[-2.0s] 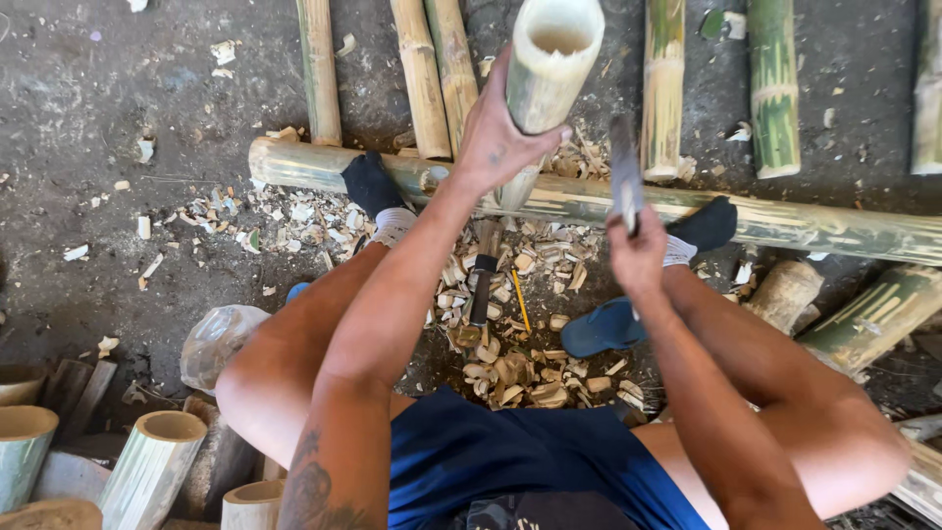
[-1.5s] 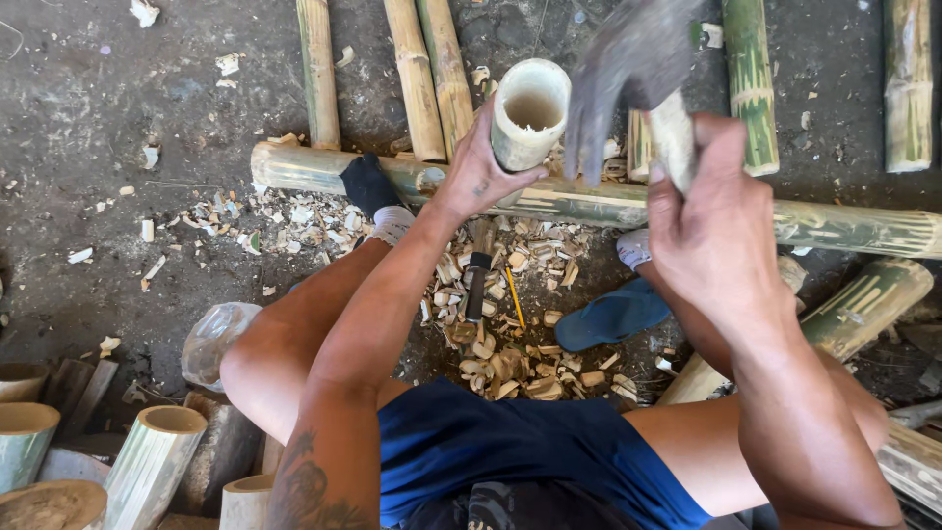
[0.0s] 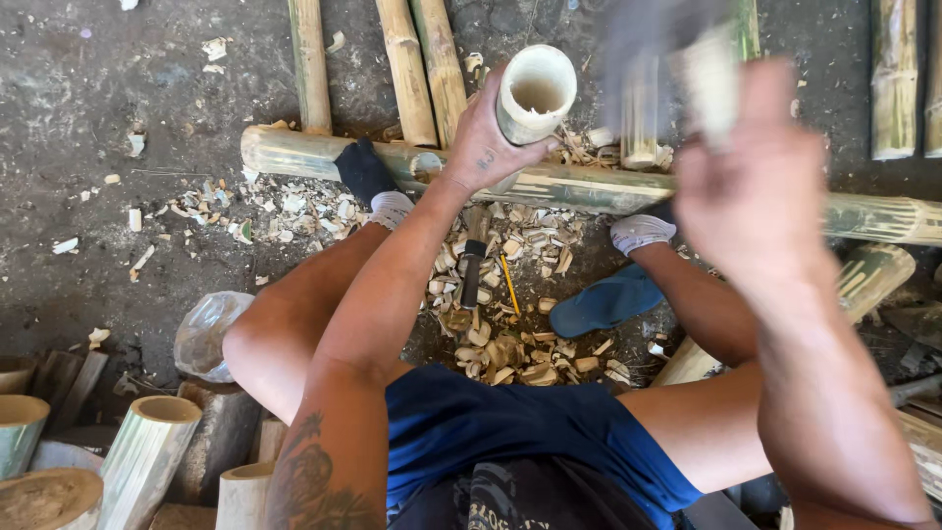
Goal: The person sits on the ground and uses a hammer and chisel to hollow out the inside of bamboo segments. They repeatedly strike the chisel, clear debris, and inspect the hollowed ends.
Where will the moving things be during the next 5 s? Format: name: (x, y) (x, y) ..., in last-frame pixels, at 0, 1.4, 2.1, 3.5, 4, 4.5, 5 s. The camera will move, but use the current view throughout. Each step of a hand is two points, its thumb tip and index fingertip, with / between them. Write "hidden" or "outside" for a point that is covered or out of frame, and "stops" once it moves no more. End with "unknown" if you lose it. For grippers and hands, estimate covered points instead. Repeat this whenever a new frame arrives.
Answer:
short green-streaked bamboo tube: (530, 115) (531, 143) (553, 137) (652, 150) (522, 135) (504, 106) (494, 133)
claw hammer with wooden handle: (709, 96) (562, 316) stops
wooden-handled chisel: (473, 258) (473, 258) (473, 258) (473, 258) (473, 258) (469, 306) (470, 303)
left hand: (559, 148)/(518, 62) (569, 165)/(522, 89) (581, 175)/(535, 89) (802, 218)/(805, 86) (532, 119)/(527, 135) (488, 283)/(466, 281) (496, 297)/(487, 273)
right hand: (705, 147)/(709, 122) (568, 128)/(545, 114) (620, 141)/(576, 119) (809, 231)/(796, 143) (566, 169)/(557, 153) (504, 192)/(531, 179) (541, 233)/(550, 241)

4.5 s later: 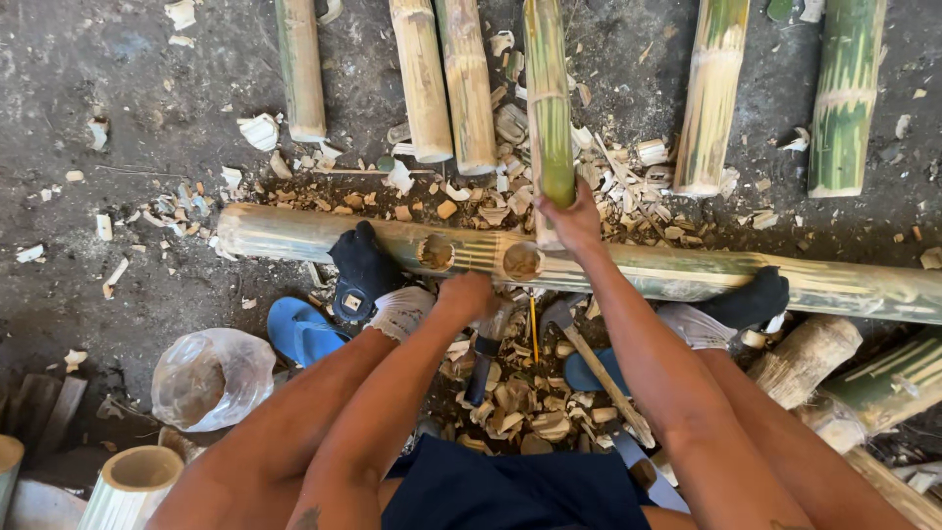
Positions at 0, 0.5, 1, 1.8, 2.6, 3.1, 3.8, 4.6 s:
short green-streaked bamboo tube: (549, 96) (533, 140) (533, 140) (542, 210) (390, 110) (392, 99) (400, 126) (400, 126)
claw hammer with wooden handle: (595, 365) (595, 365) (595, 365) (595, 365) (595, 365) (595, 365) (578, 350) (636, 327)
wooden-handled chisel: (487, 347) (489, 346) (470, 245) (489, 315) (489, 315) (510, 312) (510, 196) (528, 308)
left hand: (509, 305)/(483, 295) (519, 328)/(508, 287) (473, 187)/(462, 182) (492, 223)/(472, 169) (437, 177)/(420, 181) (433, 168)/(405, 144) (529, 199)/(520, 161) (520, 351)/(563, 331)
right hand: (536, 199)/(571, 175) (578, 249)/(588, 254) (542, 252)/(573, 231) (664, 249)/(647, 205) (464, 264)/(476, 221) (499, 312)/(507, 311) (566, 357)/(578, 341) (619, 327)/(635, 326)

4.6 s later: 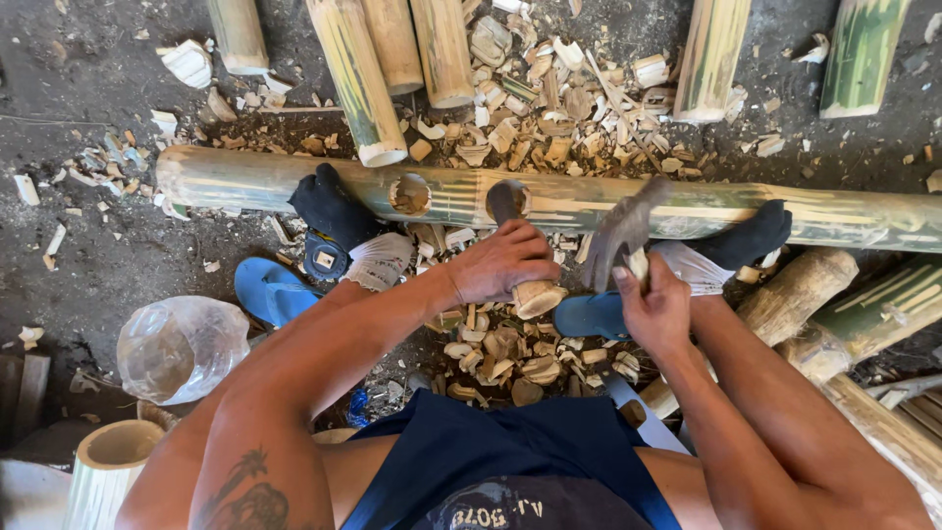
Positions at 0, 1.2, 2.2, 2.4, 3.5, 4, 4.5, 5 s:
claw hammer with wooden handle: (637, 269) (582, 300) (604, 267) (583, 223) (560, 330) (560, 318) (551, 327) (546, 322)
wooden-handled chisel: (521, 250) (510, 235) (508, 208) (511, 238) (489, 233) (490, 230) stops
left hand: (513, 296)/(559, 275) (522, 285)/(537, 249) (517, 228)/(530, 189) (507, 251)/(531, 223) (489, 256)/(509, 241) (483, 249)/(509, 240) (485, 259)/(506, 239) (483, 250)/(509, 228)
right hand: (618, 268)/(634, 266) (532, 333)/(575, 315) (572, 266)/(586, 245) (571, 226)/(580, 230) (516, 347)/(554, 327) (515, 332)/(552, 314) (504, 350)/(541, 328) (505, 331)/(544, 312)

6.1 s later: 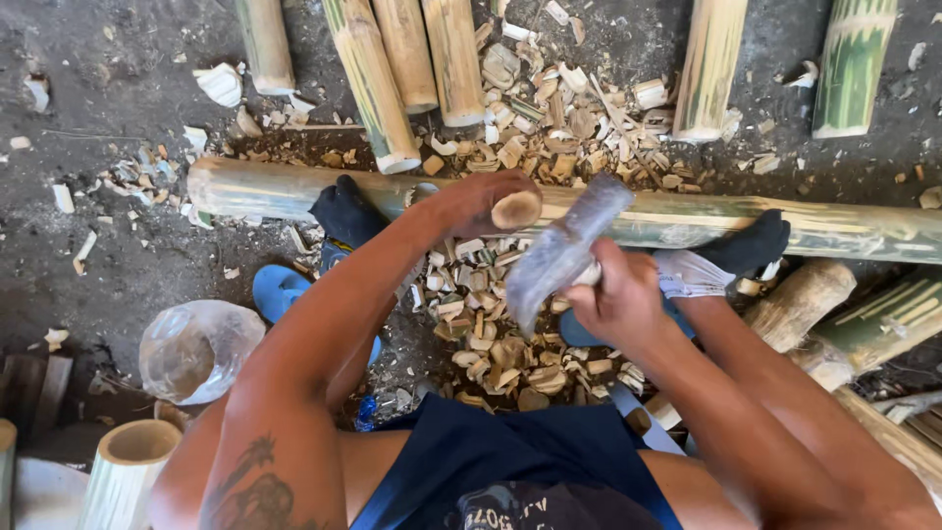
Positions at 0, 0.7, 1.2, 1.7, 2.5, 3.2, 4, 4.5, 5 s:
claw hammer with wooden handle: (589, 272) (614, 212) (632, 260) (563, 268) (576, 189) (556, 181) (561, 177) (560, 221) (617, 268)
wooden-handled chisel: (514, 211) (506, 253) (515, 234) (505, 217) (508, 224) (519, 192) (523, 191) (458, 126) (472, 132)
left hand: (516, 234)/(538, 194) (510, 268)/(536, 253) (509, 259)/(537, 242) (511, 241)/(537, 213) (515, 237)/(535, 216) (529, 211)/(538, 175) (525, 213)/(532, 185) (473, 95)/(446, 85) (491, 109)/(448, 72)
right hand: (544, 262)/(573, 245) (603, 216)/(619, 233) (622, 265)/(637, 276) (540, 277)/(571, 271) (565, 196)/(584, 211) (550, 184)/(573, 200) (557, 183)/(575, 194) (553, 227)/(567, 229) (558, 265)/(574, 262)

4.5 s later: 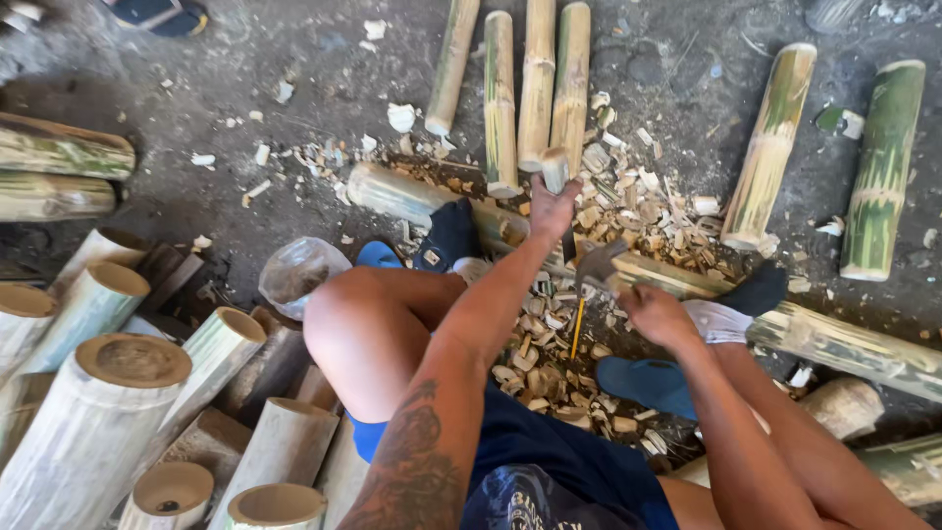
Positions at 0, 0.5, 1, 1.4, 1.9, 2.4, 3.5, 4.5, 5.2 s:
claw hammer with wooden handle: (626, 291) (668, 346) (639, 307) (628, 338) (657, 262) (628, 233) (649, 238) (661, 239) (639, 282)
wooden-handled chisel: (561, 203) (570, 212) (569, 221) (580, 221) (574, 228) (583, 242) (567, 255) (565, 236) (583, 272)
left hand: (579, 183)/(560, 174) (589, 197)/(563, 167) (579, 194)/(569, 194) (598, 223)/(581, 195) (599, 235)/(588, 224) (605, 250)/(600, 228) (598, 272)/(597, 258) (591, 238)/(582, 241) (606, 262)/(591, 246)
right hand: (619, 292)/(629, 303) (616, 328)/(630, 335) (632, 310)/(643, 313) (614, 306)/(613, 317) (642, 256)/(650, 253) (627, 245)/(643, 232) (644, 260)/(662, 256) (652, 254)/(669, 251) (634, 289)/(652, 278)

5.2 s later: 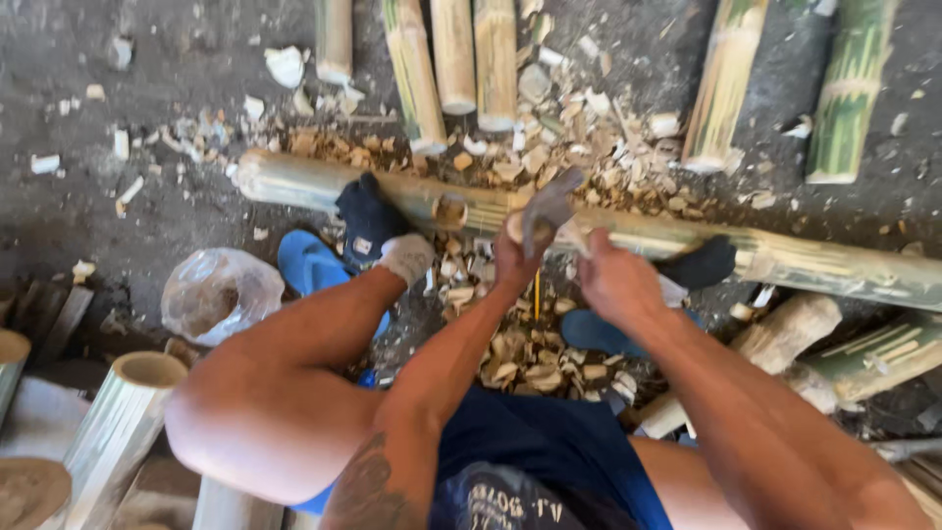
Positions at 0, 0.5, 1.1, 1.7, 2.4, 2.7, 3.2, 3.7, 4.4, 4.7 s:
short green-streaked bamboo tube: (411, 62) (411, 62) (411, 62) (411, 62) (411, 62) outside (365, 57) (414, 172) (557, 131) (577, 137)
claw hammer with wooden handle: (581, 243) (568, 281) (532, 321) (532, 321) (532, 321) (532, 321) (532, 321) (532, 321) (557, 319) (605, 271)
wooden-handled chisel: (521, 231) (479, 218) (458, 299) stops
left hand: (545, 213)/(526, 195) (497, 188)/(475, 174) (482, 250)/(454, 234) (426, 176)/(418, 165) (431, 170)/(420, 158) (421, 143)/(384, 119) (451, 148)/(407, 141) (431, 137)/(397, 143) (571, 177)/(525, 104) (583, 183)/(536, 93)
right hand: (577, 252)/(594, 236) (561, 295)/(576, 286) (508, 280)/(508, 272) (422, 233)/(413, 222) (440, 223)/(438, 223) (447, 213)/(446, 213) (474, 151)/(459, 166) (509, 241)/(513, 193) (542, 322)/(542, 309) (591, 270)/(586, 257)

